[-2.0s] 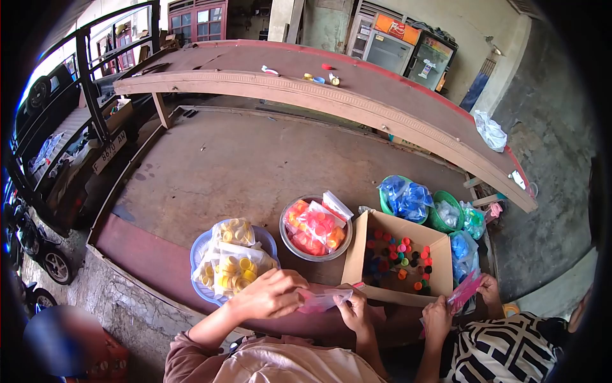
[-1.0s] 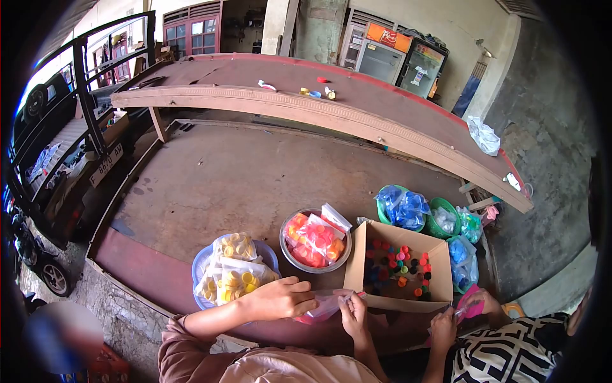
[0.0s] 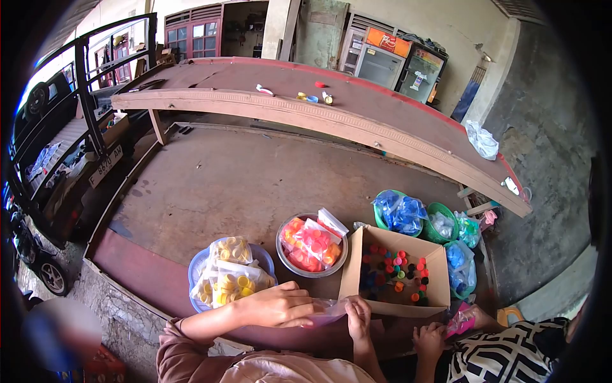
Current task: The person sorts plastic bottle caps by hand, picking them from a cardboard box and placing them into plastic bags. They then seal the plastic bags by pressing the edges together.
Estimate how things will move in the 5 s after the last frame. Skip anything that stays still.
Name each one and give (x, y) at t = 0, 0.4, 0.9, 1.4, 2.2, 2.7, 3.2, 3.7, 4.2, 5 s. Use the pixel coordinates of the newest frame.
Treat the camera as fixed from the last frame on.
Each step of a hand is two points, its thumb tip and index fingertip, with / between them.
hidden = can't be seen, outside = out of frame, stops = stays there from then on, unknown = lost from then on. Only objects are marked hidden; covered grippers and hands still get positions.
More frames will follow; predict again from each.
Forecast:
clear plastic bag of red bottle caps: (325, 312) (321, 327) (297, 334) (292, 332) (306, 328) (324, 344) (328, 316) (319, 301) (322, 314) (315, 332)
left hand: (305, 321)/(322, 308) (313, 328)/(332, 313) (308, 321)/(316, 312) (300, 318)/(313, 311) (316, 337)/(327, 315) (332, 341)/(340, 329) (312, 342)/(310, 336) (306, 324)/(300, 323) (302, 321)/(297, 317) (295, 323)/(293, 324)
right hand: (345, 304)/(343, 301) (337, 306)/(337, 300) (315, 312)/(319, 294) (313, 314)/(310, 313) (317, 326)/(319, 322) (320, 337)/(320, 329) (329, 333)/(325, 321) (322, 329)/(323, 324) (329, 317)/(327, 315) (327, 321)/(326, 320)

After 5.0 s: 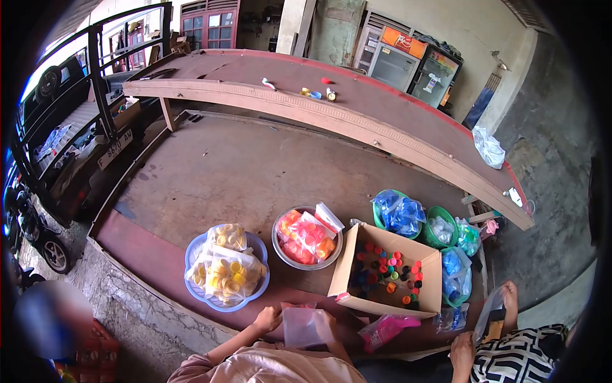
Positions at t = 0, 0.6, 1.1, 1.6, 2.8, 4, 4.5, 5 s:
clear plastic bag of red bottle caps: (302, 324) (305, 320) (298, 319) (304, 304) (307, 300) (304, 304) stops
left hand: (283, 313)/(282, 313) (291, 312)/(289, 301) (296, 303)/(295, 303) (286, 303)/(289, 312) (293, 289)/(286, 283) (287, 294)/(287, 290) (284, 294)/(283, 286) (283, 287)/(282, 270)
right hand: (314, 314)/(313, 313) (313, 307)/(314, 307) (317, 304)/(317, 304) (318, 305)/(311, 306) (330, 296)/(336, 286) (328, 298)/(329, 293) (328, 297)/(331, 291) (327, 295)/(332, 283)

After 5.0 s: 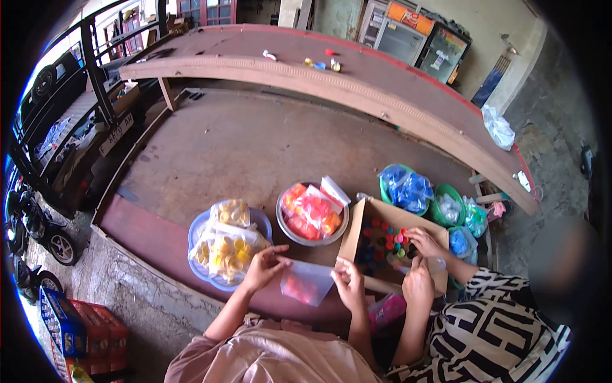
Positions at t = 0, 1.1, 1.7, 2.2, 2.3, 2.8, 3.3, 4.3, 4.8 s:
left hand: (287, 264)/(286, 246) (288, 271)/(286, 256) (285, 274)/(283, 271) (289, 281)/(290, 272) (289, 281)/(290, 275) (285, 276)/(284, 271) (289, 281)/(289, 274) stops
right hand: (333, 273)/(338, 260) (332, 277)/(336, 279) (331, 280)/(331, 278) (325, 286)/(326, 280) (326, 285)/(327, 280) (328, 283)/(327, 278) (325, 287)/(325, 282) (323, 289)/(323, 284) (321, 291)/(322, 284)

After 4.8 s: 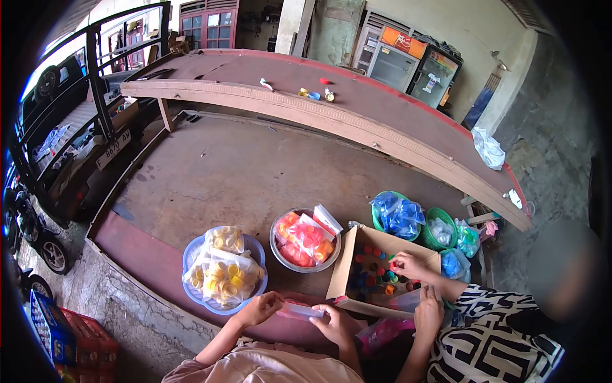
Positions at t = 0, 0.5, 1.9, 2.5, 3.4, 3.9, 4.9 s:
clear plastic bag of red bottle caps: (298, 310) (298, 308) (292, 344) (289, 348) (281, 345) (286, 347) (287, 342)
left hand: (280, 308)/(281, 301) (284, 308)/(284, 302) (289, 355)/(296, 343) (282, 354)/(285, 345) (282, 357)/(286, 342) (283, 346)/(284, 338) (280, 340)/(279, 333)
right hand: (314, 317)/(314, 310) (315, 313)/(315, 308) (291, 353)/(297, 338) (292, 354)/(298, 346) (289, 353)/(292, 345) (290, 349)/(293, 344) (296, 338)/(298, 337)

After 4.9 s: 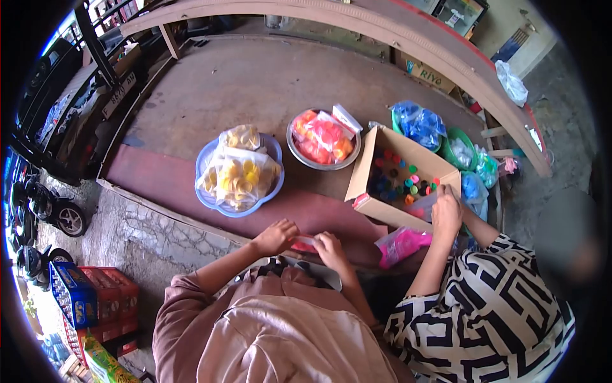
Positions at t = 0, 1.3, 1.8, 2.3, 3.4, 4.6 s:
clear plastic bag of red bottle caps: (304, 244) (323, 194) (324, 150) (322, 149) stops
pink pack of plastic bags: (403, 245) (403, 245) (403, 245) (403, 245) (354, 241) (333, 226)
left hand: (297, 244)/(296, 235) (315, 192)/(318, 181) (316, 155)/(314, 141) (322, 148)/(321, 131) (335, 242)/(329, 226) (311, 242)/(324, 211)
right hand: (313, 242)/(315, 241) (339, 189)/(334, 188) (330, 155)/(346, 138) (322, 158)/(335, 142) (336, 243)/(342, 232) (466, 213)/(464, 192)

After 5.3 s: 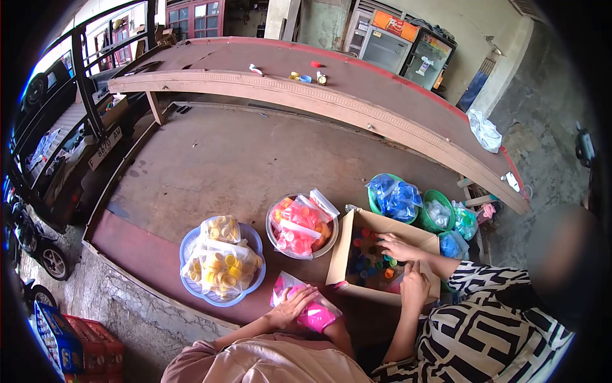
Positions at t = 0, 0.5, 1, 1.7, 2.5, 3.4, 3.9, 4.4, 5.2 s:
pink pack of plastic bags: (309, 304) (307, 295) (319, 286) stops
empty clear plastic bag: hidden hidden (353, 282) (285, 272) (288, 297) (283, 303) (304, 327) (279, 329) (288, 301)
left hand: (305, 329)/(316, 294) (308, 316)/(306, 277) (320, 317)/(318, 276) (248, 263)/(252, 246) (222, 291)/(242, 273) (226, 296)/(215, 274) (260, 318)/(243, 297) (291, 345)/(280, 330) (287, 335)/(282, 323)
right hand: (429, 276)/(424, 259) (321, 294)/(317, 289) (387, 297)/(387, 290) (318, 297)/(325, 272) (356, 278)/(360, 265) (345, 304)/(354, 285) (351, 325)/(363, 300) (284, 331)/(284, 324) (287, 333)/(289, 331)

